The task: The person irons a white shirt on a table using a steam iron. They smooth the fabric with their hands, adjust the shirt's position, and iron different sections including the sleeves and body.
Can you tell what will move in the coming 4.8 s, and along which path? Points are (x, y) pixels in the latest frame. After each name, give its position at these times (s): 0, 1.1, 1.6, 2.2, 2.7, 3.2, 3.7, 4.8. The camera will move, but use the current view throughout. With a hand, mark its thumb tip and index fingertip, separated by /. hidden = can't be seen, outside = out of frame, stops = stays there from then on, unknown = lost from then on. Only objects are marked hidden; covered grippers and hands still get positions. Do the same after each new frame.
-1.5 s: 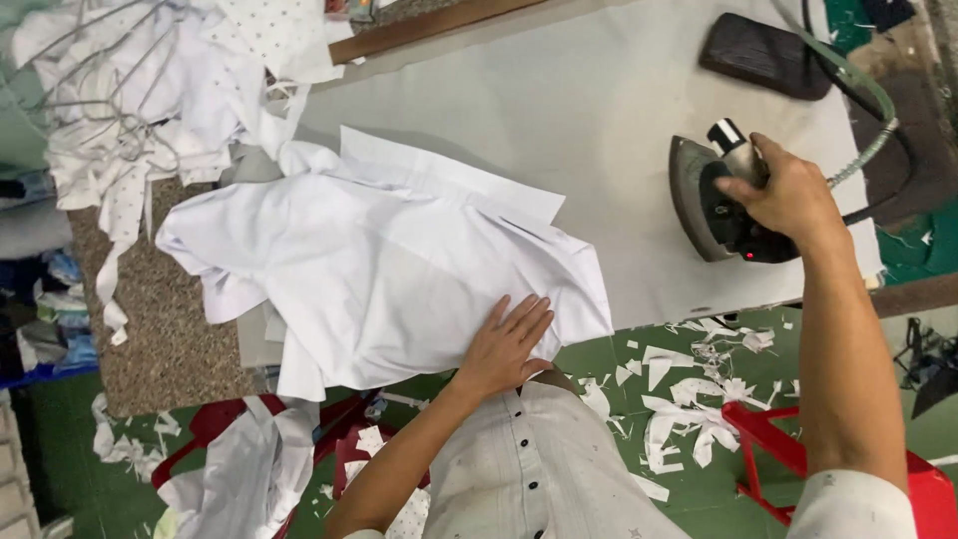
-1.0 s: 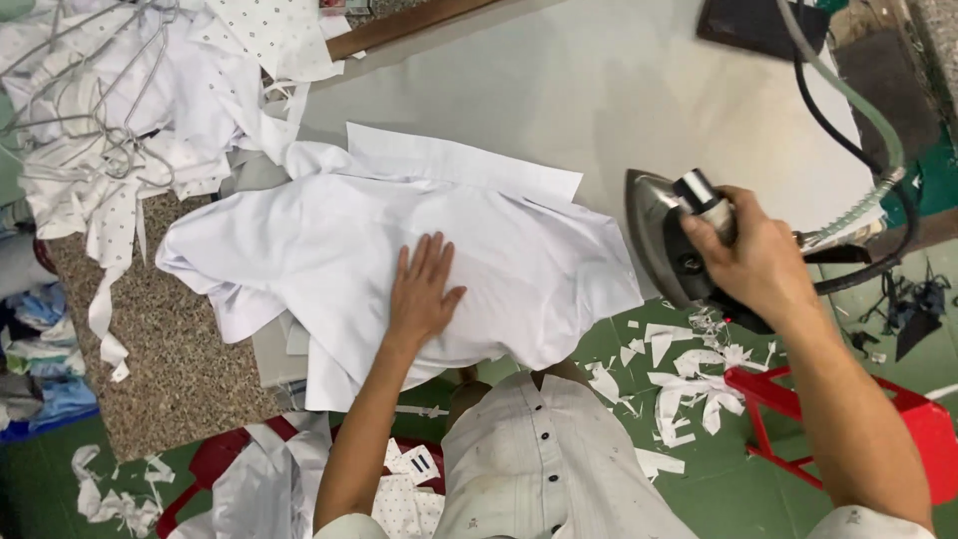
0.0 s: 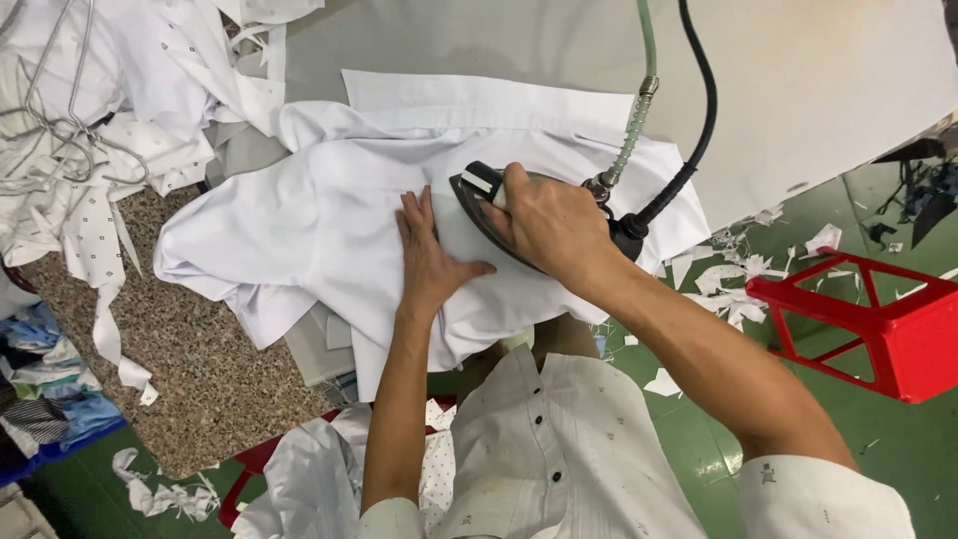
steam iron: (524, 217) (717, 245) (796, 95) (799, 79) stops
white shirt: (419, 240) (419, 240) (419, 240) (431, 242) (454, 202) (436, 213) (439, 231) (427, 223)
left hand: (499, 273)/(418, 190) (487, 244)/(413, 186) (578, 192)/(519, 151) (508, 118)/(490, 81) (460, 20)/(440, 2) (338, 165)/(296, 147) (276, 187)/(249, 176) (575, 279)/(586, 224)
right hand: (492, 210)/(521, 197) (723, 232)/(738, 205) (805, 45)/(838, 32) (685, 215)/(731, 154) (670, 168)/(716, 130) (542, 311)/(559, 298) (539, 372)/(551, 381) (703, 219)/(724, 201)

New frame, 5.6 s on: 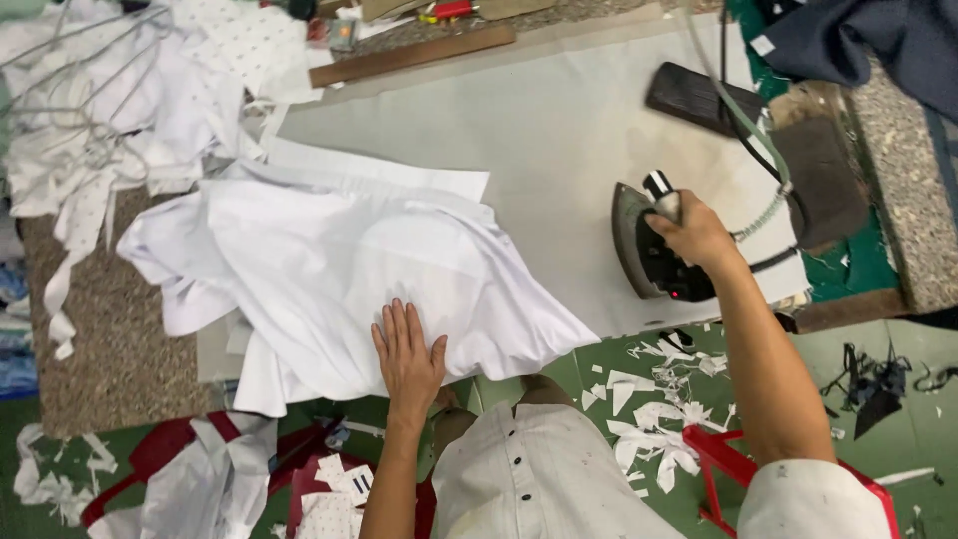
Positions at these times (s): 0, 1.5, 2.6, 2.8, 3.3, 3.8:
steam iron: (663, 244) (392, 367) (522, 244) (627, 225) (652, 190) (654, 192)
left hand: (446, 336)/(412, 305) (324, 421)/(283, 399) (417, 324)/(368, 312) (415, 323)/(367, 312) (405, 319)/(354, 305) (321, 235)/(316, 204)
right hand: (642, 221)/(665, 199) (346, 387)/(372, 361) (489, 234)/(516, 214) (605, 192)/(639, 187) (649, 241)/(686, 185) (497, 249)/(513, 234)

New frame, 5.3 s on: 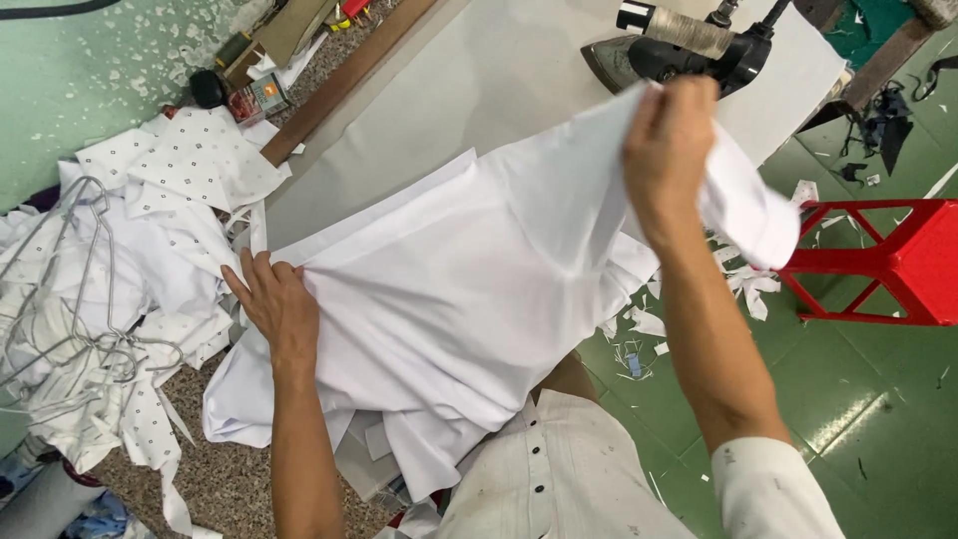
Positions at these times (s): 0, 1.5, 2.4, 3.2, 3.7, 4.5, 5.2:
steam iron: (681, 52) (681, 52) (679, 64) (695, 116) (667, 247) (524, 302) (521, 301)
white shirt: (442, 299) (416, 308) stops
left hand: (291, 268)/(287, 275) (549, 291)/(520, 254) (557, 314)/(506, 310) (584, 272)/(532, 256) (468, 315)/(419, 285) (479, 360)/(417, 277) (477, 361)/(419, 277)
right hand: (657, 89)/(660, 103) (551, 307)/(557, 271) (685, 73)/(683, 15) (677, 97)/(688, 78) (662, 254)/(678, 208) (498, 304)/(527, 287) (505, 305)/(533, 282)

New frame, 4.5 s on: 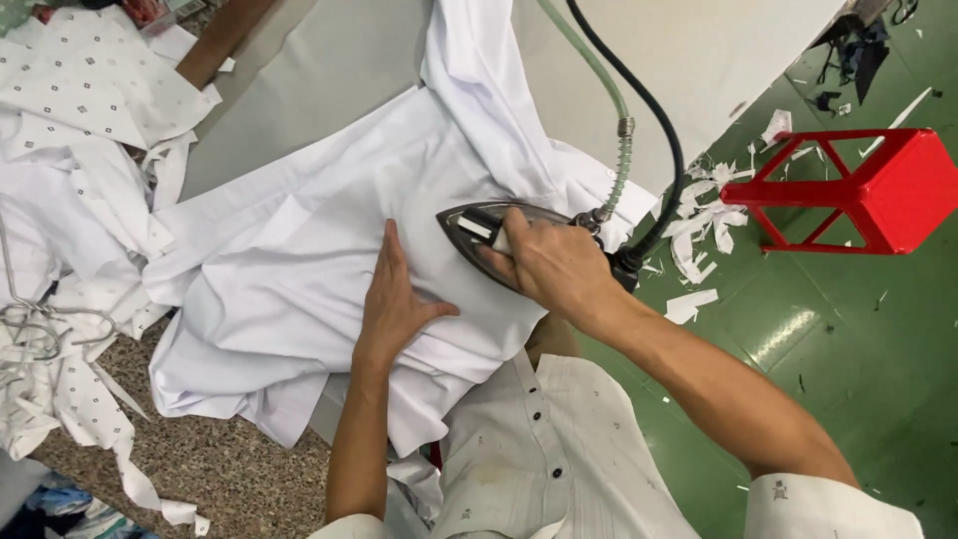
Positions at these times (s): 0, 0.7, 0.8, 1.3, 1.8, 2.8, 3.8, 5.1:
steam iron: (516, 252) (514, 251) (501, 248) (587, 252) (811, 19) outside outside outside
white shirt: (374, 262) (374, 262) (374, 262) (374, 262) (374, 262) (374, 262) (374, 262) (407, 259)
dark wooden block: hidden hidden hidden hidden outside (591, 234) outside outside
left hand: (465, 314)/(390, 226) (462, 315)/(393, 226) (462, 317)/(389, 226) (463, 285)/(364, 206) outside (612, 234)/(577, 235) (643, 0)/outside (423, 370)/(428, 378)
right hand: (488, 255)/(519, 234) (496, 257)/(526, 228) (482, 255)/(512, 230) (569, 258)/(588, 226) (803, 25)/outside outside outside (424, 61)/(421, 47)

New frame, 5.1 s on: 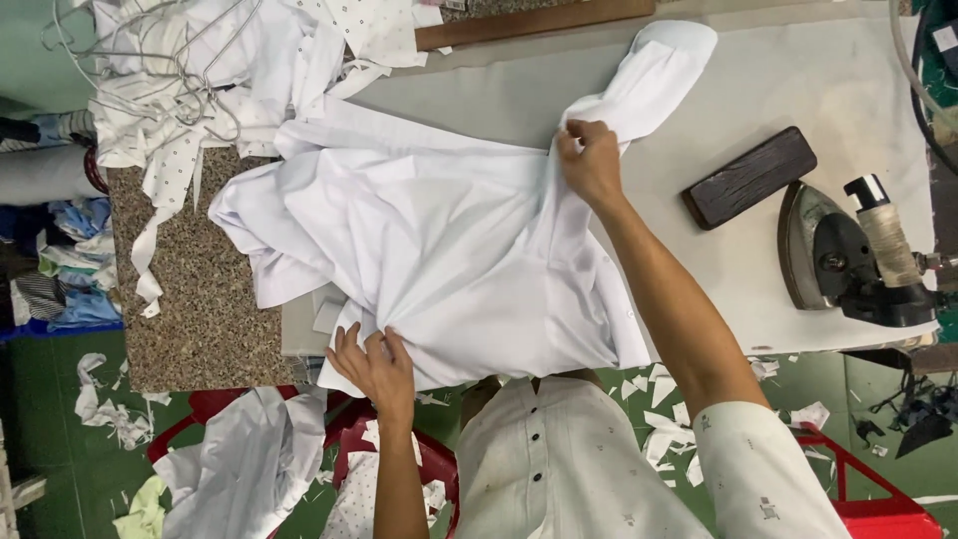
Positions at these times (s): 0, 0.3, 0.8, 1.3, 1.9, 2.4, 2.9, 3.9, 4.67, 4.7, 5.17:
steam iron: (850, 255) (850, 255) (850, 255) (850, 255) (850, 255) (850, 255) (828, 268) (553, 346) (568, 349) (572, 351) (726, 337)
left hand: (384, 330)/(383, 337) (429, 334)/(411, 324) (507, 324)/(502, 287) (494, 275)/(472, 242) (553, 325)/(542, 285) (580, 338)/(560, 287) (563, 323)/(538, 279) (489, 351)/(463, 277) (490, 352)/(463, 279) (490, 352)/(463, 279) (540, 319)/(493, 277)
right hand: (561, 133)/(567, 125) (597, 234)/(622, 208) (564, 344)/(570, 323) (533, 334)/(547, 298) (550, 324)/(566, 292) (792, 252)/(824, 238) (837, 238)/(844, 247) (537, 330)/(570, 326) (552, 331)/(582, 329) (556, 333)/(585, 330) (728, 315)/(755, 305)

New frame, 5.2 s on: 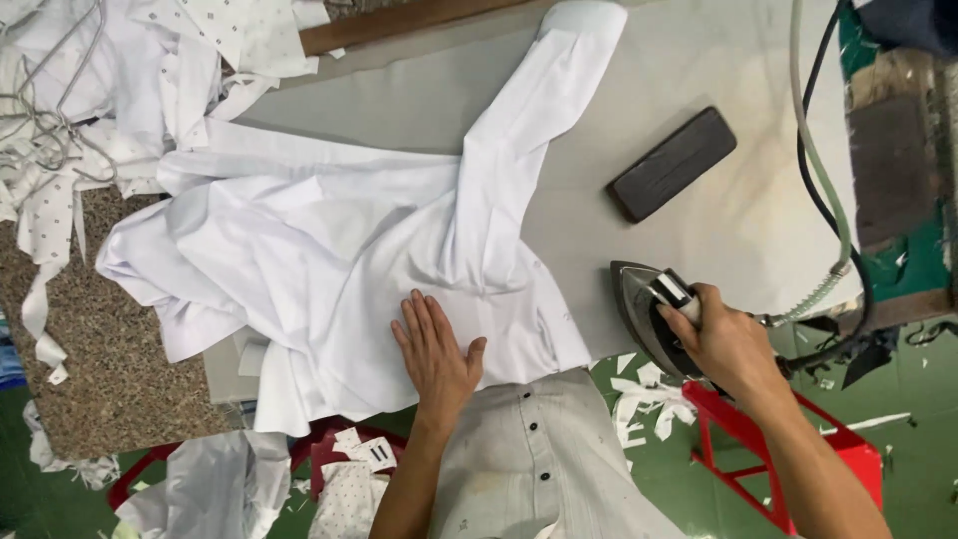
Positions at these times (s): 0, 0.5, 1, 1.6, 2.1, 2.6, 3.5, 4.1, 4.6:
steam iron: (674, 319) (712, 210) (736, 207) (751, 212) stops
white shirt: (359, 269) (385, 268) (391, 302) outside outside (433, 428) (432, 442) (329, 497) (170, 401)
oval pressing pad: hidden hidden hidden (415, 312) (83, 417) (83, 417) (83, 417) (83, 417) hidden
left hand: (480, 334)/(426, 296) (353, 173)/(359, 140) (191, 350)/(229, 341) outside outside (416, 536)/(398, 516) (391, 531)/(403, 477) outside outside
right hand: (665, 311)/(693, 295) (700, 201)/(729, 179) (654, 210)/(666, 183) (448, 296)/(459, 274) (313, 362)/(302, 308) (565, 304)/(549, 293) outside/(475, 534) (389, 504)/(375, 506) (355, 444)/(321, 404)

